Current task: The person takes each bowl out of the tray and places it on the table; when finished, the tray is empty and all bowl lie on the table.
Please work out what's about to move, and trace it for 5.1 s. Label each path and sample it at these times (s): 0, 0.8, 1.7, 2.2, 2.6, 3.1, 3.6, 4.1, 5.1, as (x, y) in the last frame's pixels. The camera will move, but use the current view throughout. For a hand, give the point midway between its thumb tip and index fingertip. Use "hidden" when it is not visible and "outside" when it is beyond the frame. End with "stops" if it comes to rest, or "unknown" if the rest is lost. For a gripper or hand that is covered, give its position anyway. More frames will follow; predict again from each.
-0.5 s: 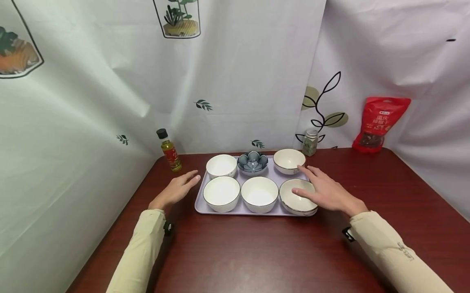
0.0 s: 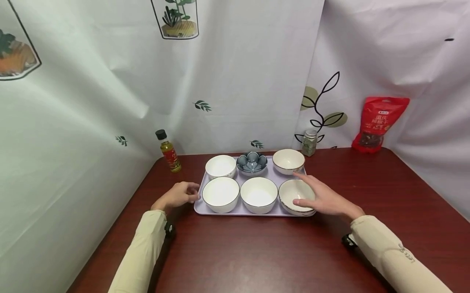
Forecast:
cream bowl with dark rim and floral pattern: (297, 198) (298, 197) (300, 197) (306, 191) (314, 187) (319, 181) (324, 175) (326, 169) (323, 162)
right hand: (293, 189) (297, 198) (297, 197) (305, 190) (312, 186) (318, 181) (323, 174) (326, 167) (324, 160)

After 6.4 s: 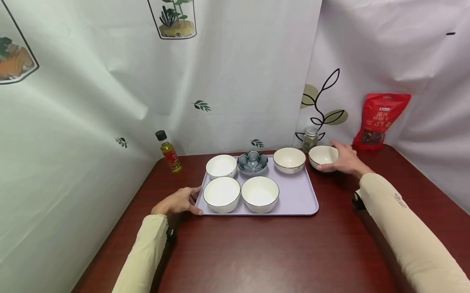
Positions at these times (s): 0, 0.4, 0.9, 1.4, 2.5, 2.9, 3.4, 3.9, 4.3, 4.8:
cream bowl with dark rim and floral pattern: (289, 160) (289, 160) (289, 160) (289, 160) (282, 161) (282, 162) (287, 168) (308, 177) (339, 184) (364, 176)
right hand: (325, 154) (314, 151) (299, 161) (293, 163) (285, 160) (284, 161) (287, 167) (307, 176) (339, 184) (365, 175)

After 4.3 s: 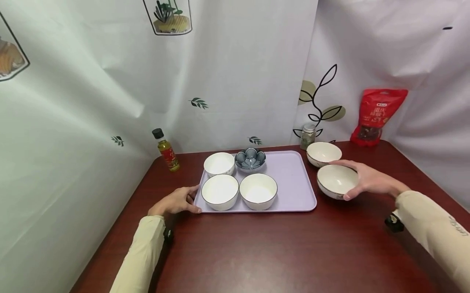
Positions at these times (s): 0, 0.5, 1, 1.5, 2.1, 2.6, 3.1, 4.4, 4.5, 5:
cream bowl with dark rim and floral pattern: (337, 181) (362, 173) (362, 162) (361, 159) (361, 155) stops
straight-sided white bowl with dark rim: (258, 191) (258, 191) (258, 191) (258, 191) (258, 191) (258, 191) (258, 191) (267, 191) (272, 191) (313, 186)
right hand: (337, 181) (362, 172) (366, 160) (365, 156) (363, 150) (325, 154) (274, 184) (266, 190) (271, 191) (313, 185)

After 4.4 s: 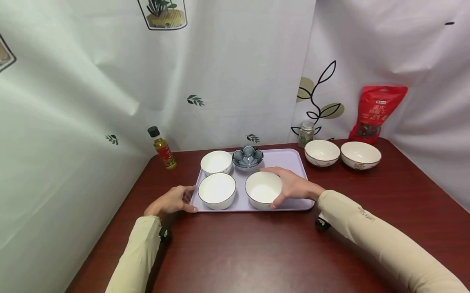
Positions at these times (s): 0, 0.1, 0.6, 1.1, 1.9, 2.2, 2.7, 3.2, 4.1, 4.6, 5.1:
straight-sided white bowl with dark rim: (264, 190) (269, 191) (311, 186) (343, 187) (382, 184) (386, 184) stops
right hand: (263, 190) (269, 190) (310, 184) (345, 185) (385, 183) (388, 181) (389, 179) (391, 172) (305, 163) (249, 180) (222, 189)

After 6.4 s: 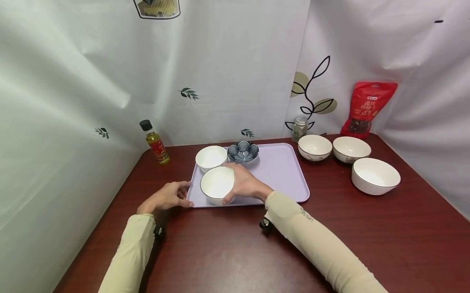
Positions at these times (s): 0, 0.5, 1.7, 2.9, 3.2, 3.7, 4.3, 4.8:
round white bowl with dark rim: (217, 185) (250, 183) (326, 177) (326, 173) stops
right hand: (218, 188) (252, 184) (328, 176) (260, 155) (247, 152) (242, 153) stops

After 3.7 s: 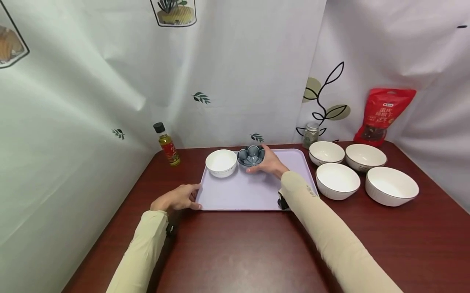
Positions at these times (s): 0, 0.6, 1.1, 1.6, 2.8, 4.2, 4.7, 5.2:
blue flower-patterned bowl: (251, 157) (251, 156) (251, 157) (254, 156) (294, 183) (411, 235) (425, 232) hidden
right hand: (252, 157) (251, 157) (250, 156) (254, 156) (296, 185) (414, 231) (430, 229) unknown

